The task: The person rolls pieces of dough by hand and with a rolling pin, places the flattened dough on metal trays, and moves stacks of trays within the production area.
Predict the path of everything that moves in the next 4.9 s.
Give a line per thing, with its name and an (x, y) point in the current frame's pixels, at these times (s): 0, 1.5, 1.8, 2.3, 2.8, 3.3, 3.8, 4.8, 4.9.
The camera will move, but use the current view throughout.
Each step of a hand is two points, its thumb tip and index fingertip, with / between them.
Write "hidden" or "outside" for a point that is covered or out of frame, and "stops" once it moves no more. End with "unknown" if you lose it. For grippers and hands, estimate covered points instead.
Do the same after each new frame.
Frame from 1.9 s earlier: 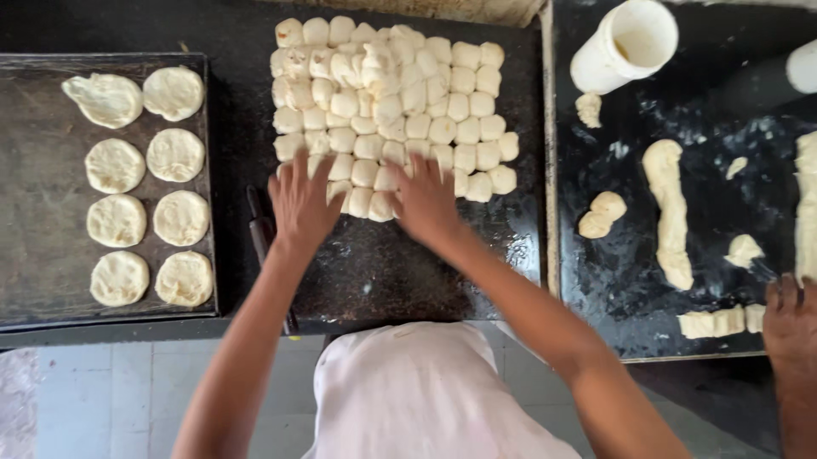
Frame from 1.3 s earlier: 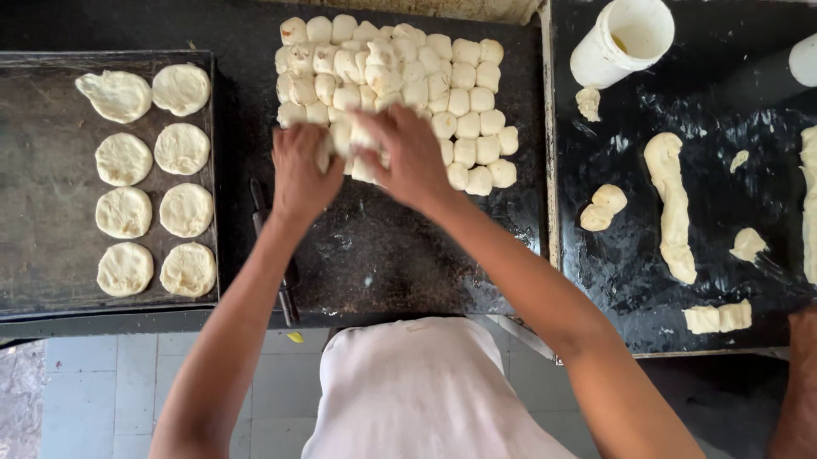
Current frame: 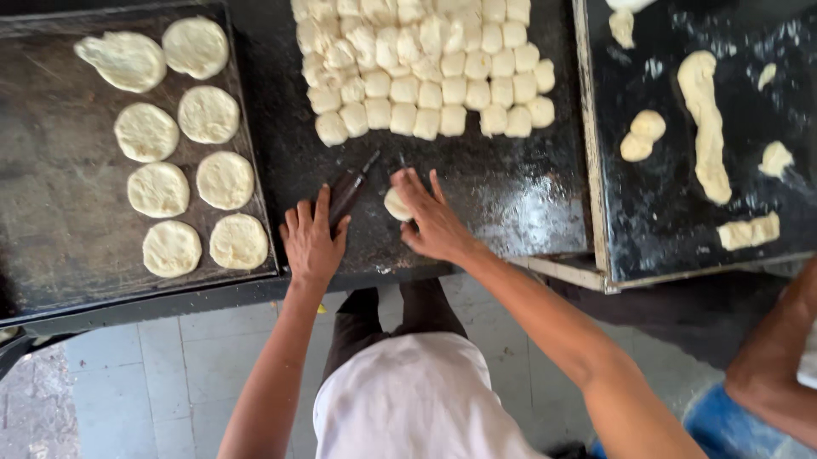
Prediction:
dark wooden rolling pin: (340, 200) hidden (359, 203) (356, 201) (352, 188) (360, 190) (408, 206) (377, 194) (374, 193)
pale dough piece: (400, 203) (363, 231) (105, 256) (125, 247) stops
pale dough piece: hidden hidden hidden hidden (430, 172) (407, 197) (409, 202) (258, 218) (143, 193)
left hand: (343, 219)/(319, 188) (349, 234)/(324, 221) (347, 242)/(341, 233) (352, 246)/(334, 220) (356, 216)/(325, 206) (364, 217)/(333, 204) (402, 218)/(371, 201) (354, 236)/(329, 221) (357, 240)/(337, 223)
right hand: (403, 218)/(391, 181) (321, 227)/(325, 226) (126, 254)/(111, 263) (262, 192)/(254, 170) (437, 190)/(428, 168) (427, 217)/(406, 185) (423, 156)/(417, 147) (245, 210)/(247, 211) (163, 204)/(160, 203)

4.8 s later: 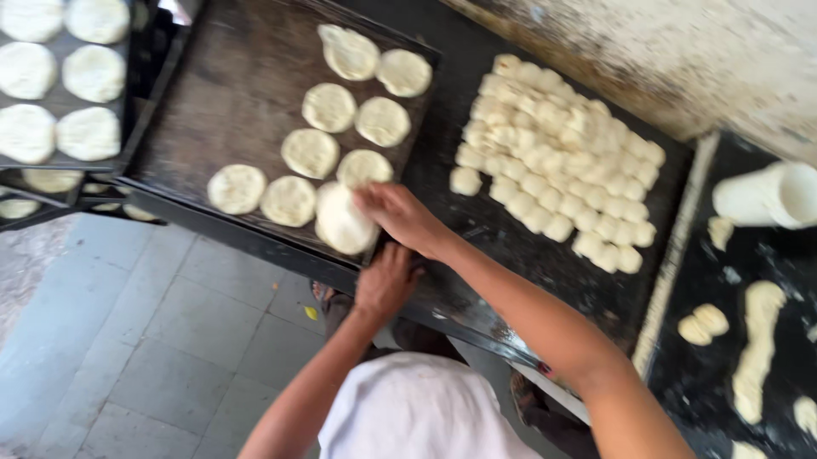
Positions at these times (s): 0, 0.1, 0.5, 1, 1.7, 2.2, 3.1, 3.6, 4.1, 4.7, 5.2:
dark wooden rolling pin: (453, 252) (450, 250) (442, 242) (432, 238) (479, 252) (436, 225) (438, 235) (443, 230) (450, 229) (499, 255) (486, 263)
pale dough piece: (345, 218) (271, 151) (266, 126) stops
pale dough piece: hidden hidden hidden (479, 259) (457, 261) (469, 248) (289, 76) stops
pale dough piece: hidden hidden hidden hidden hidden hidden hidden (510, 249) (493, 245) (505, 263) (509, 251)
left hand: (416, 275)/(403, 252) (414, 279)/(405, 257) (409, 276)/(413, 250) (421, 262)/(405, 240) (474, 256)/(457, 221) (432, 252)/(413, 233) (409, 269)/(407, 243) (433, 254)/(414, 234) (445, 252)/(425, 233) (486, 262)/(470, 230) (474, 275)/(478, 247)
right hand: (362, 213)/(360, 213) (304, 174)/(300, 172) (394, 187)/(384, 171) (485, 288)/(490, 257) (509, 223)/(509, 211) (495, 245)/(510, 234) (374, 172)/(373, 162) (505, 273)/(508, 248) (494, 265)/(489, 238) (535, 240)/(531, 228) (534, 255)/(543, 240)

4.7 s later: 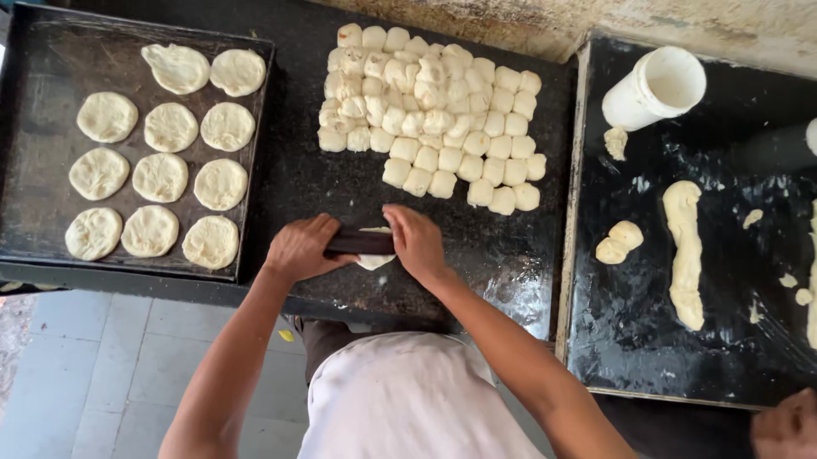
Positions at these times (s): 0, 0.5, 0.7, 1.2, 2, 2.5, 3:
dark wooden rolling pin: (361, 242) (352, 255) (309, 230) (322, 247) (325, 245) (317, 227) (323, 228)
pale dough piece: (374, 249) (378, 235) (369, 249) (53, 72) (124, 69) stops
pale dough piece: (397, 172) (397, 172) (397, 172) (397, 172) (402, 176) (387, 189) (387, 246)
left hand: (354, 253)/(329, 225) (344, 270)/(337, 241) (311, 253)/(288, 234) (318, 268)/(302, 239) (317, 263)/(298, 237) (317, 252)/(291, 232) (332, 240)/(301, 225)
right hand: (386, 217)/(383, 206) (404, 231)/(410, 213) (363, 242)/(370, 234) (78, 81)/(76, 82) (398, 188)/(388, 176) (381, 210)/(370, 203) (351, 273)/(363, 234)

